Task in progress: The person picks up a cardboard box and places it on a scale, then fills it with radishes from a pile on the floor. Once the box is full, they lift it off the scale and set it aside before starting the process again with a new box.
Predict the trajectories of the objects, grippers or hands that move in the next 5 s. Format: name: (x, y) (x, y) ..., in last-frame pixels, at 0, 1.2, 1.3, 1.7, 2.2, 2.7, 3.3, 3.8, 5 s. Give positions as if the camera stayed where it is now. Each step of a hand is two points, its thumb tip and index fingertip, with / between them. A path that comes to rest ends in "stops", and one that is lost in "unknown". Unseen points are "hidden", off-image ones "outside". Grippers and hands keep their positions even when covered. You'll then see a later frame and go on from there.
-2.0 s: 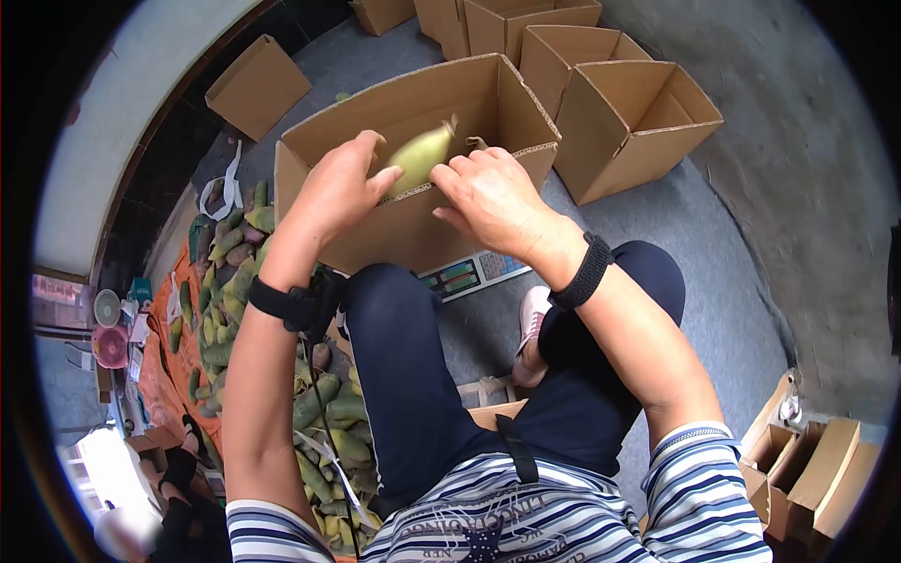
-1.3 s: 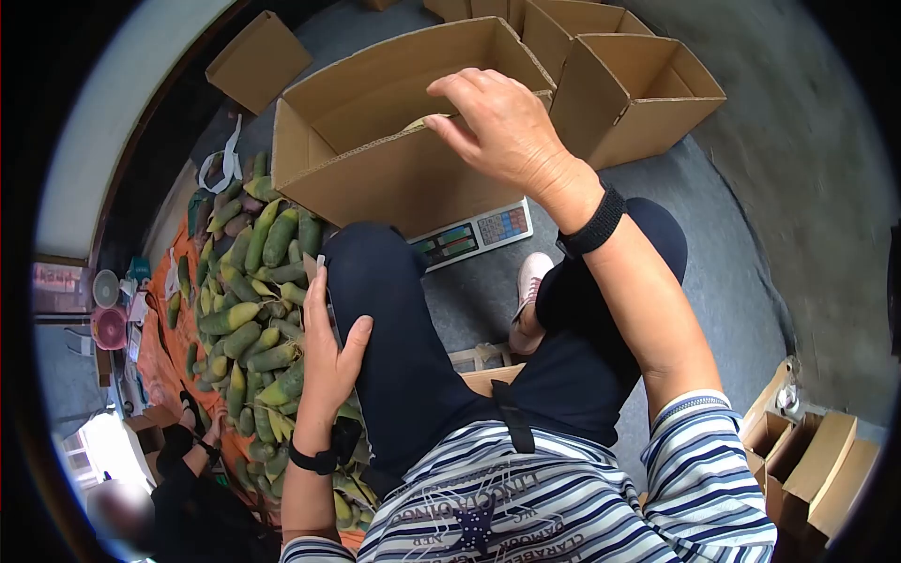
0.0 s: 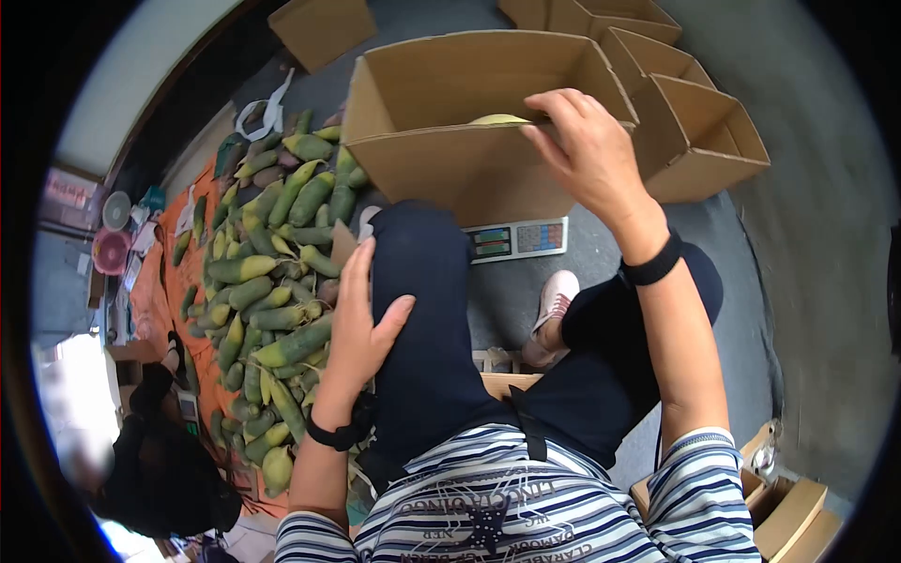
open cardboard box: (479, 127) (489, 124) (489, 124) (489, 124) (490, 123) (489, 121) (595, 173) (698, 414) (693, 457)
left hand: (407, 300)/(367, 242) (198, 241)/(215, 163) (151, 127)/(207, 82) outside (360, 83)/(332, 93) (364, 107)/(359, 116) (480, 104)/(486, 107) (694, 373)/(688, 372) (616, 199)/(600, 206)
right hand: (534, 127)/(538, 104) outside outside (814, 265)/(792, 298) (660, 79)/(671, 100) (594, 91)/(612, 93) (717, 209)/(721, 217) (754, 468)/(755, 476) (680, 441)/(685, 442)

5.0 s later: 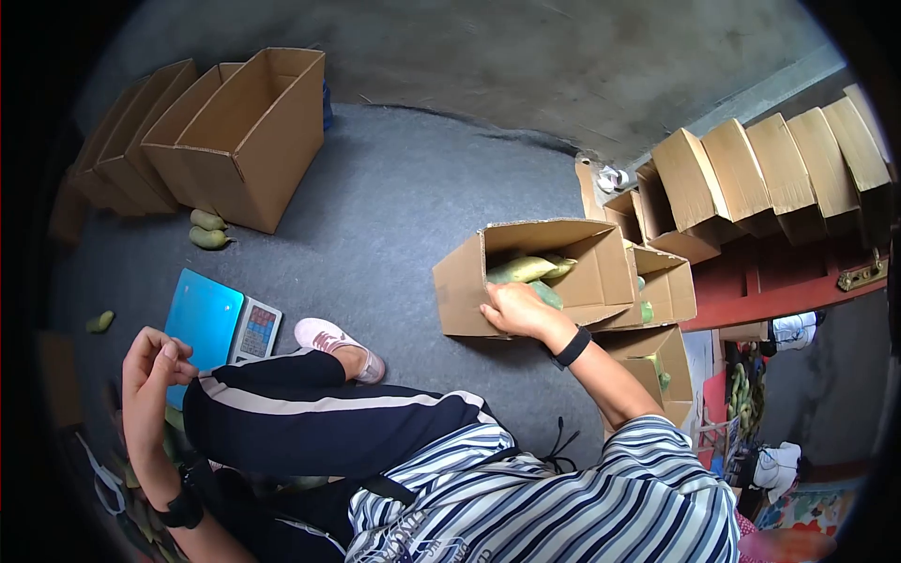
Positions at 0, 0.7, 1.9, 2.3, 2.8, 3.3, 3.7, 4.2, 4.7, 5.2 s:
open cardboard box: (535, 279) (529, 288) (519, 297) (524, 293) (482, 320) (461, 321) (533, 312) (581, 321) (465, 386) (465, 386)
open cardboard box: (655, 289) (658, 290) (629, 241) stops
left hand: (168, 342)/(172, 355) (170, 323)/(175, 336) (194, 351)/(199, 363) (168, 357)/(172, 368) (149, 392)/(158, 398) (151, 402)/(154, 401) (154, 398)/(157, 400) (158, 385)/(166, 394) (126, 400)/(133, 400) unknown
right hand: (485, 308)/(494, 300) (632, 289)/(626, 302) (615, 259)/(607, 260) (536, 246)/(541, 230) (385, 288)/(387, 258) (452, 318)/(460, 293) (515, 372)/(516, 352) (581, 387)/(581, 383) (375, 330)/(373, 308) (122, 307)/(103, 281)

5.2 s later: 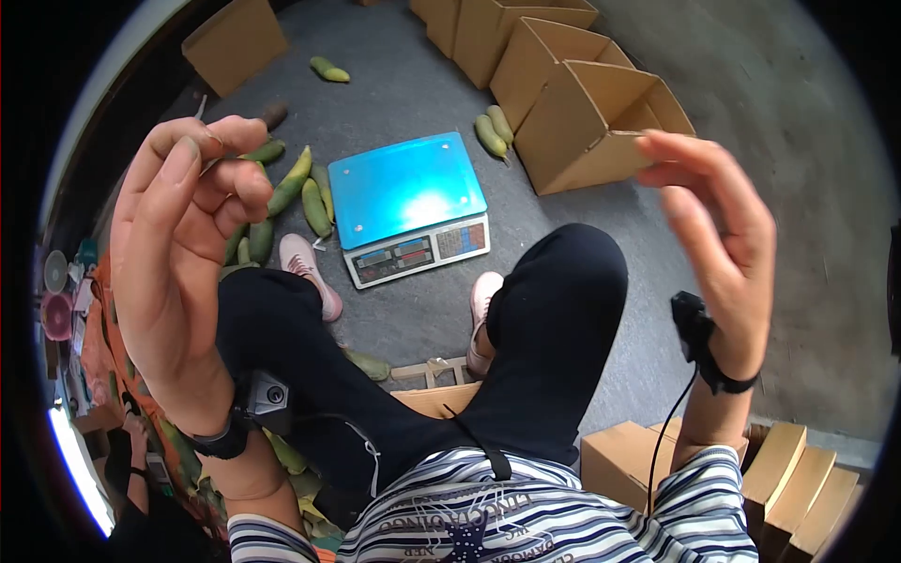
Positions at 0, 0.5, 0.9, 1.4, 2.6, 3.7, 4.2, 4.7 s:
open cardboard box: hidden (783, 449) (783, 449) (783, 449) (641, 271) (407, 116) (384, 129) (405, 130)
left hand: (164, 154)/(213, 139) (448, 124)/(451, 134) (444, 125)/(447, 138) (459, 131)/(461, 143) (430, 125)/(433, 136) (425, 160)/(406, 139) (435, 176)/(413, 161) (442, 197)/(437, 181)
right hand: (664, 193)/(657, 142) (587, 310)/(589, 295) (576, 298)/(580, 285) (704, 315)/(727, 295) (659, 346)/(662, 341) (489, 169)/(492, 152) (454, 161)/(444, 148) (243, 524)/(240, 487)

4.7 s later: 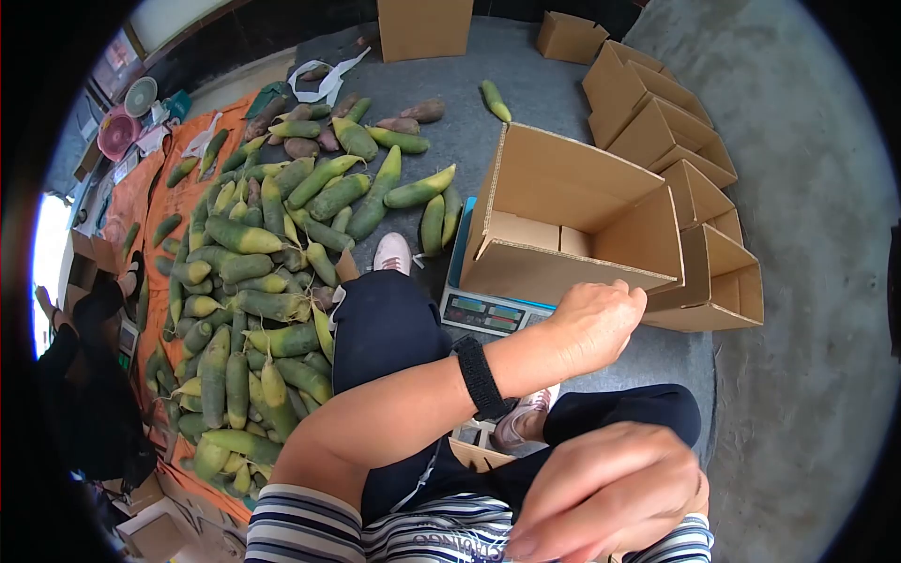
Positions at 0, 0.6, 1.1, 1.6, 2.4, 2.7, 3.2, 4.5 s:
green radish: hidden hidden hidden (315, 349) (270, 309) (271, 313) (317, 162) (583, 265)
left hand: (618, 324)/(620, 310) (631, 335)/(634, 320) (652, 350)/(649, 331) (265, 222)/(268, 226) (278, 315)/(260, 315) (285, 317)/(270, 319) (314, 192)/(268, 152) (354, 248)/(344, 235)
right hand: outside/(540, 546) (716, 341)/(682, 380) (658, 245)/(653, 248) (620, 283)/(622, 267) (613, 262)/(611, 258) (613, 269)/(612, 266) (614, 279)/(607, 275) (613, 286)/(608, 282)

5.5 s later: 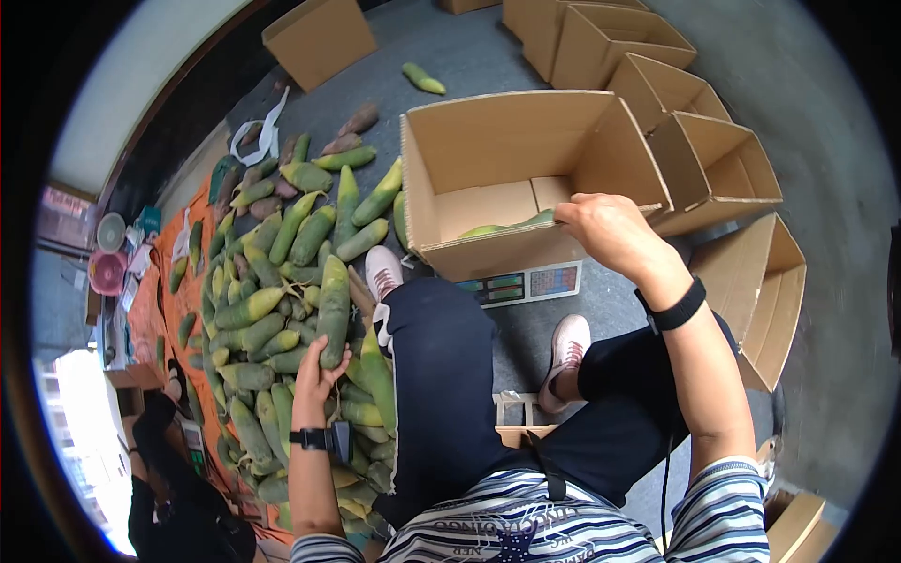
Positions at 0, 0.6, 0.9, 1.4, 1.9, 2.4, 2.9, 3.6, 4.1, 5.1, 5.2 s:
green radish: (332, 310) (502, 181) (512, 195) (512, 195) (512, 195) (512, 195) (512, 195) (512, 195) (512, 195) hidden hidden
large green radish: (377, 377) (377, 377) (377, 377) (377, 377) (377, 377) (381, 381) (384, 382) (383, 379) (221, 248) (507, 195) (507, 195)
left hand: (322, 337)/(334, 338) (490, 194)/(476, 171) (468, 169)/(458, 133) (376, 419)/(363, 409) (384, 392)/(361, 382) (394, 389)/(367, 373) (394, 376)/(366, 380) (385, 371)/(377, 371) (269, 280)/(229, 239) (404, 297)/(398, 264) (390, 316)/(390, 288)

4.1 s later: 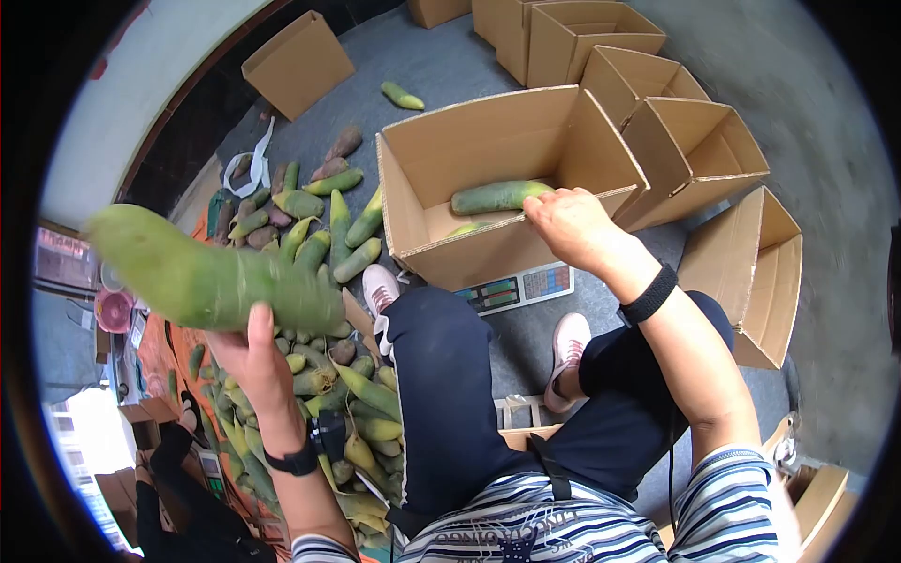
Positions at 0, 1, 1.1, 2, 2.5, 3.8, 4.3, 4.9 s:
large green radish: (218, 279) (490, 203) stops
green radish: (304, 443) (304, 443) (304, 443) (304, 443) (304, 443) (304, 443) (304, 443) (308, 425)
open cardboard box: (743, 274) (743, 274) (743, 274) (756, 283) (750, 255) (738, 242) stops
left hand: (258, 304)/(221, 270) (388, 310)/(380, 279) (376, 329)/(375, 303) (353, 345)/(355, 325) (339, 347)/(344, 331) (377, 411)/(372, 400) (343, 443)/(327, 443) (304, 430)/(315, 431)
right hand: (547, 220)/(543, 215) (542, 223)/(541, 218) (543, 224)/(542, 218) (748, 341)/(764, 317) (733, 274)/(744, 267) (799, 224)/(797, 210) (542, 165)/(499, 134) (540, 185)/(539, 168)

